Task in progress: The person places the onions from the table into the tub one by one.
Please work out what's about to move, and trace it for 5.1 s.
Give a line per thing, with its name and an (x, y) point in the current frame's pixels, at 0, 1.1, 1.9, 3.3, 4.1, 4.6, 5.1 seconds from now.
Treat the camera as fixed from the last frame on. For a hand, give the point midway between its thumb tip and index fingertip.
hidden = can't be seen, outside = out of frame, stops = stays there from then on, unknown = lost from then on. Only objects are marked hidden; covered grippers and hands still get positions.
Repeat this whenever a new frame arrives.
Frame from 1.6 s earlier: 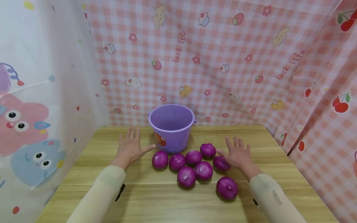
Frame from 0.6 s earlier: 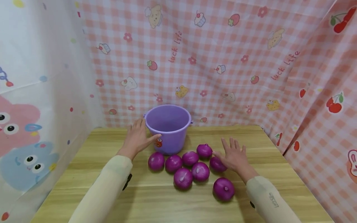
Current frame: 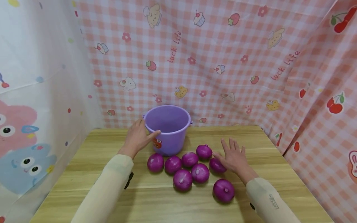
purple onion: (218, 165) (218, 165) (218, 165) (218, 165) (219, 163) (218, 159) (216, 155)
right hand: (215, 144) (218, 148) (218, 155) (216, 161) (217, 159) (217, 155) (214, 151)

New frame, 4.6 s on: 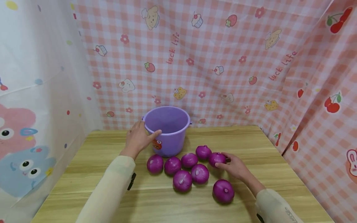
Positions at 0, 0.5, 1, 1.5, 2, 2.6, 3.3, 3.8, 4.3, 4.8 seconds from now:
purple onion: (217, 160) (215, 156) (210, 149) (207, 144) (203, 140) (199, 135) (195, 127) (190, 122) (185, 118) (178, 117)
right hand: (216, 156) (213, 152) (210, 146) (206, 141) (202, 138) (198, 132) (194, 125) (188, 120) (184, 117) (177, 116)

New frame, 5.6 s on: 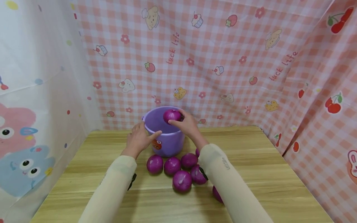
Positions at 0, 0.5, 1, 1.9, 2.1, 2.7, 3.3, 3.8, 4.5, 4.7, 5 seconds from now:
right hand: (172, 114) (172, 114) (173, 115) (174, 115) (175, 116) (183, 118) (193, 123) (204, 129) (208, 141) (207, 143) (206, 145)

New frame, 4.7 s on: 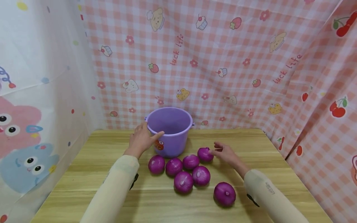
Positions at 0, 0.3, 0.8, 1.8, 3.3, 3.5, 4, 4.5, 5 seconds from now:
purple onion: (205, 155) (205, 155) (205, 155) (205, 154) (208, 144) (208, 142) (207, 137) (205, 130) (202, 124)
right hand: (209, 145) (209, 147) (207, 149) (205, 150) (207, 141) (207, 139) (205, 134) (204, 127) (202, 121)

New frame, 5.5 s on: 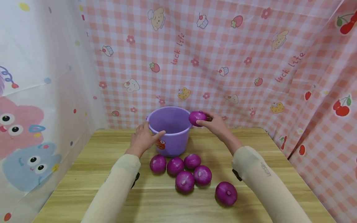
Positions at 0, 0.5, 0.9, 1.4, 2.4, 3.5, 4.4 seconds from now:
purple onion: (198, 119) (189, 117) (184, 116) (176, 118) hidden hidden hidden
right hand: (197, 116) (189, 115) (183, 114) (177, 116) (177, 117) (190, 125) (215, 150)

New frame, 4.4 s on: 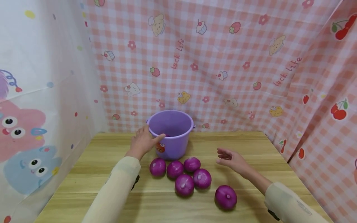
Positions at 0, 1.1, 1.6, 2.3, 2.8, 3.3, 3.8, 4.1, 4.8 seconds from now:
purple onion: (226, 197) (226, 197) (224, 197) (224, 190) (221, 180) (219, 167) (217, 156) (215, 151) (212, 139)
right hand: (215, 153) (225, 185) (221, 186) (221, 179) (219, 171) (217, 160) (215, 149) (214, 145) (211, 133)

